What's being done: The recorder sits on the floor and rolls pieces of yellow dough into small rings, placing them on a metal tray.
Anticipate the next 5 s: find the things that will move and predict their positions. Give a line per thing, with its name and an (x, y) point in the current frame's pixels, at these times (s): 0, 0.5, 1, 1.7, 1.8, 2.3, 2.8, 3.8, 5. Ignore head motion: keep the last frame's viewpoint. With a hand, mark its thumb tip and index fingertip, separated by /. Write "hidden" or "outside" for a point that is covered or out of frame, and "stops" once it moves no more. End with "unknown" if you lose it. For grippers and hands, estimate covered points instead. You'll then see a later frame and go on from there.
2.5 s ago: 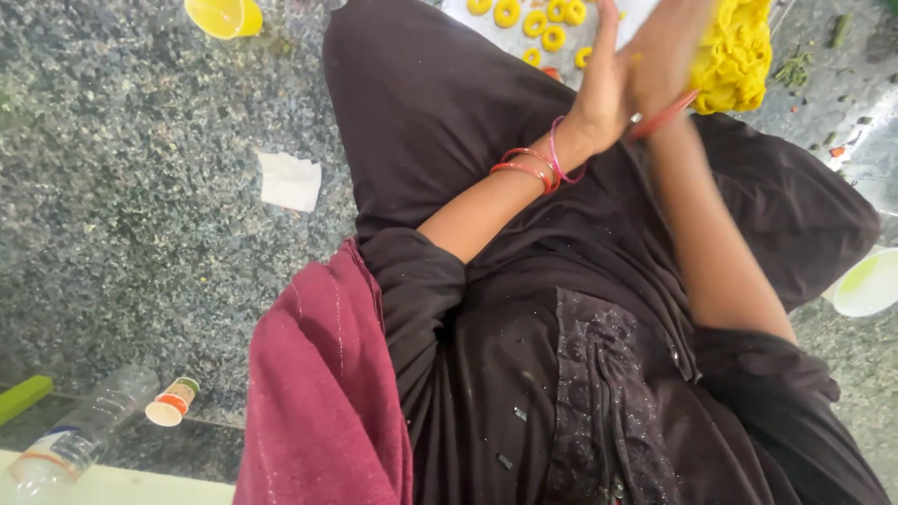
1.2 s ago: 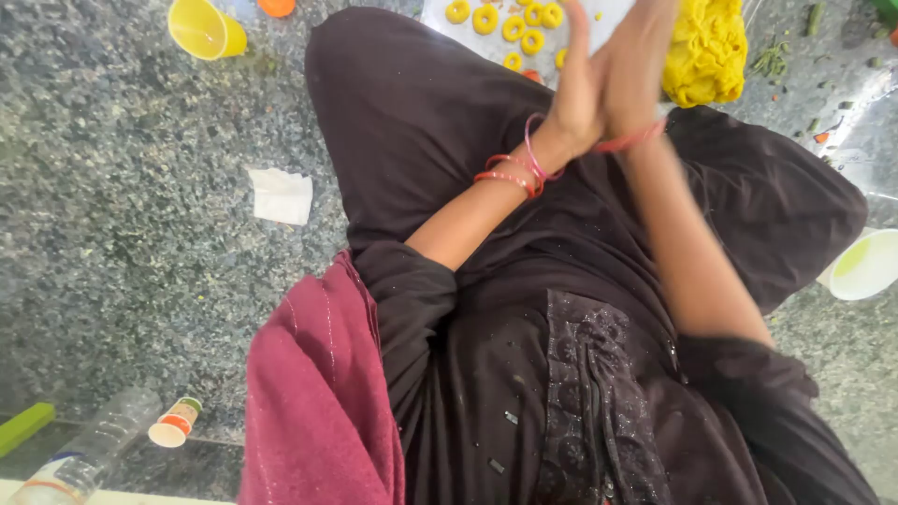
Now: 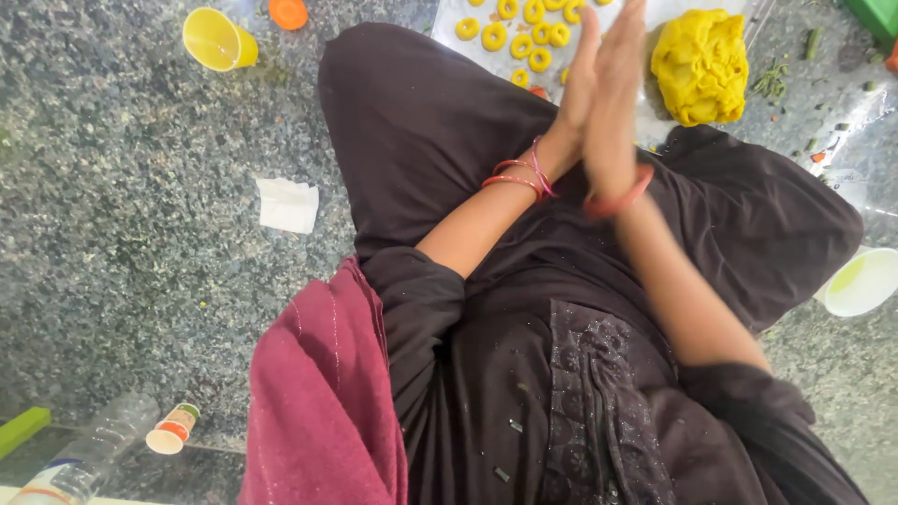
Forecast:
small yellow dough piece: hidden hidden hidden hidden (616, 71) (661, 72) (635, 70) (614, 98) (627, 100)
left hand: (586, 21)/(646, 5) (611, 48)/(662, 30) (559, 2)/outside (581, 9)/outside (596, 24)/(654, 8) (657, 89)/(660, 57) (631, 63)/(636, 43) (611, 79)/(621, 62) (612, 83)/(623, 71)
right hand: (599, 101)/(611, 64) (657, 12)/outside (561, 126)/(595, 64) (589, 111)/(623, 54) (617, 85)/(652, 37) (732, 37)/(708, 15) (648, 91)/(642, 78) (641, 98)/(631, 87) (642, 99)/(647, 85)

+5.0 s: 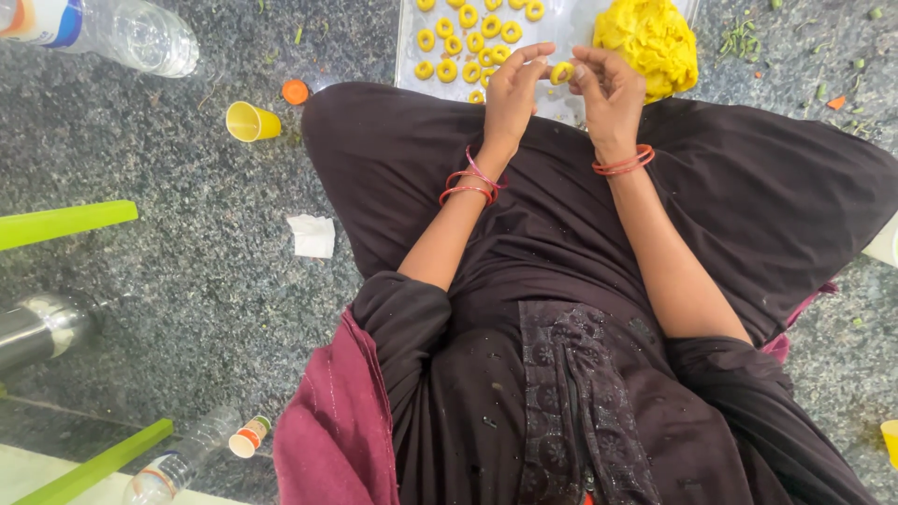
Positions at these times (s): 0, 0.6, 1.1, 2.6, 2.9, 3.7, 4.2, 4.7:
small yellow dough piece: (561, 73) (564, 66) (555, 75) (562, 73) (563, 69) (553, 63) (523, 85) (523, 85)
left hand: (541, 62)/(553, 47) (555, 62)/(555, 45) (550, 64)/(555, 54) (538, 57)/(556, 52) (536, 57)/(554, 52) (550, 68)/(551, 55) (511, 43)/(512, 32) (523, 44)/(540, 32)

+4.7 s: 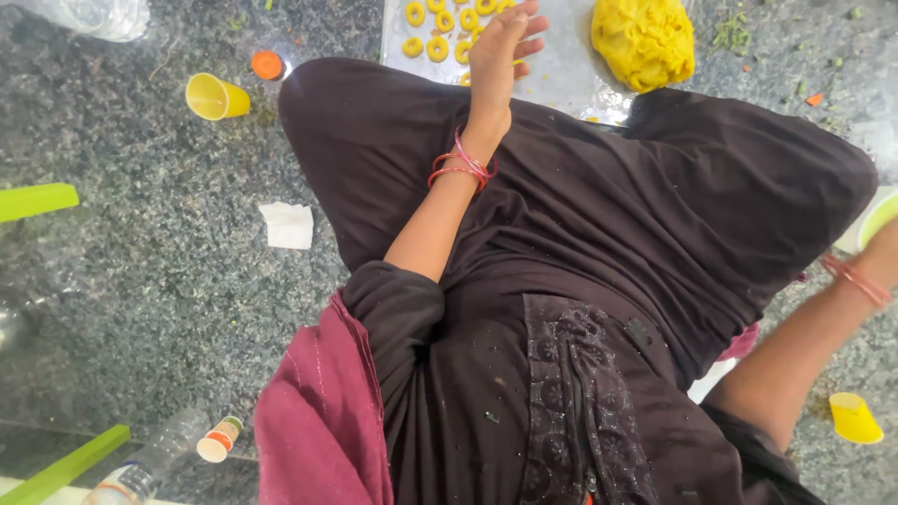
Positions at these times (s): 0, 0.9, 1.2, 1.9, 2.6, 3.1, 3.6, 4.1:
left hand: (515, 21)/(532, 10) (529, 13)/(557, 2) (529, 16)/(556, 5) (527, 19)/(552, 8) (530, 18)/(557, 9) (540, 33)/(593, 18) (524, 43)/(579, 19) (496, 33)/outside
right hand: (885, 162)/(857, 163) (606, 29)/outside (617, 19)/outside (625, 36)/(633, 12) (657, 29)/(655, 6) outside (546, 20)/outside (534, 54)/(554, 19)

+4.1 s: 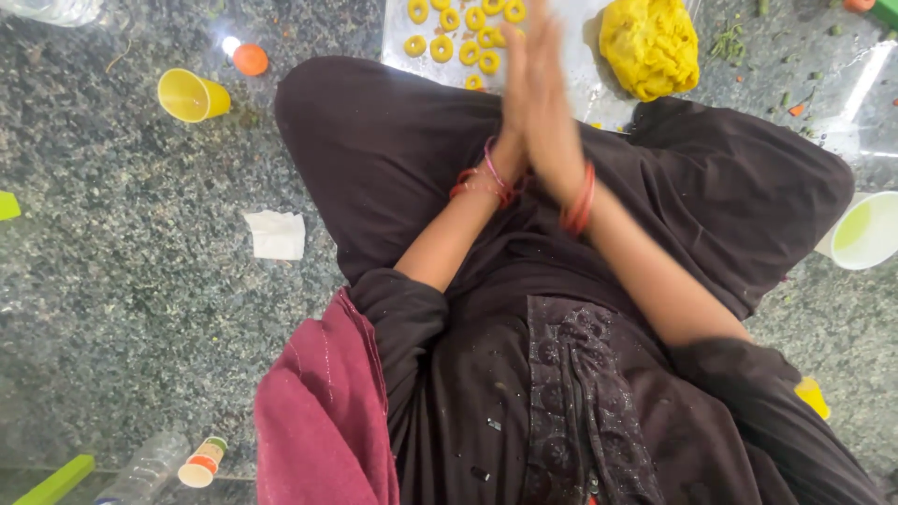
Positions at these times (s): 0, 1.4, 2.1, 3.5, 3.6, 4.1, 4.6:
left hand: (508, 49)/(546, 15) (480, 111)/(493, 41) (552, 44)/(593, 25) (574, 35)/(606, 12) (552, 28)/(598, 8) (567, 54)/(613, 40) (557, 42)/(600, 35)
right hand: (544, 72)/(564, 39) (545, 55)/(555, 1) (533, 46)/outside outside (601, 28)/(609, 6) (618, 30)/(633, 3) (587, 49)/(600, 0)

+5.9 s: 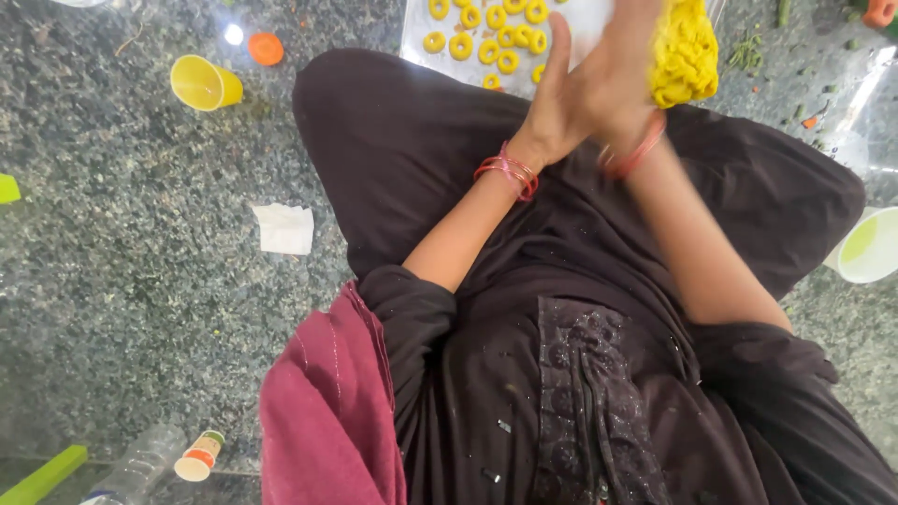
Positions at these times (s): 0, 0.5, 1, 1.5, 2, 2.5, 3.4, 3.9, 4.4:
small yellow dough piece: hidden hidden hidden hidden hidden hidden hidden (568, 26) (567, 45)
left hand: (557, 17)/(641, 9) (569, 27)/(621, 14) (560, 31)/(632, 20) (555, 42)/(620, 34) (553, 27)/(623, 28) (548, 44)/(611, 28) (555, 45)/(598, 23) (496, 13)/(583, 6) (570, 48)/(630, 20)
right hand: (594, 44)/(617, 3) (565, 40)/(596, 16) (571, 22)/outside (531, 77)/(572, 12) (571, 41)/(600, 1) (569, 59)/(586, 29) (514, 103)/(544, 26) (543, 75)/(561, 33) (553, 66)/(584, 18)

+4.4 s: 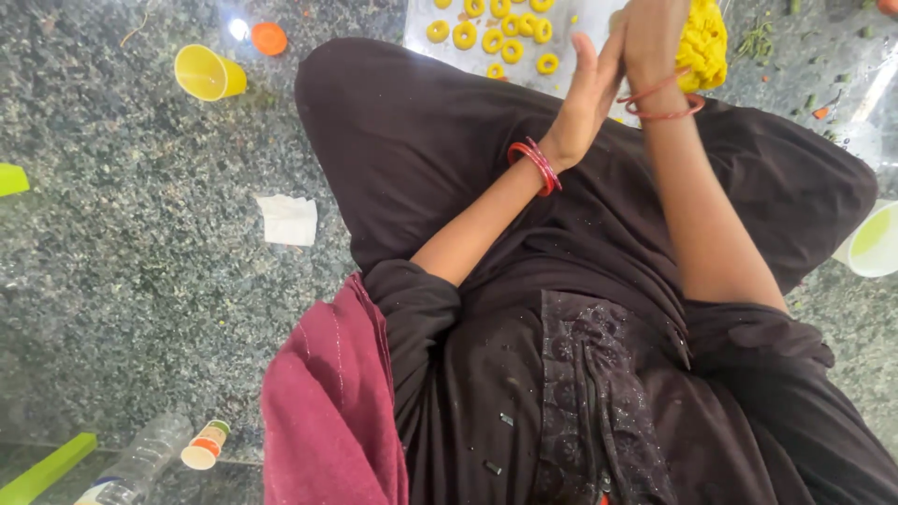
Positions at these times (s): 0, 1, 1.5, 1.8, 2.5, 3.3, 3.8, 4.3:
small yellow dough piece: (568, 39) (566, 78) (609, 86) (613, 76) (605, 105) (690, 81) (632, 105) (570, 130)
left hand: (572, 41)/(633, 11) (540, 39)/outside (579, 30)/outside (586, 30)/outside (597, 22)/outside (442, 309)/(387, 274) (577, 28)/outside (542, 32)/outside
right hand: (555, 60)/(586, 11) (568, 125)/(594, 55) (636, 126)/(648, 38) (632, 125)/(645, 15) (646, 87)/(608, 46) (742, 50)/(701, 25) (624, 109)/(657, 17) (614, 127)/(627, 10)

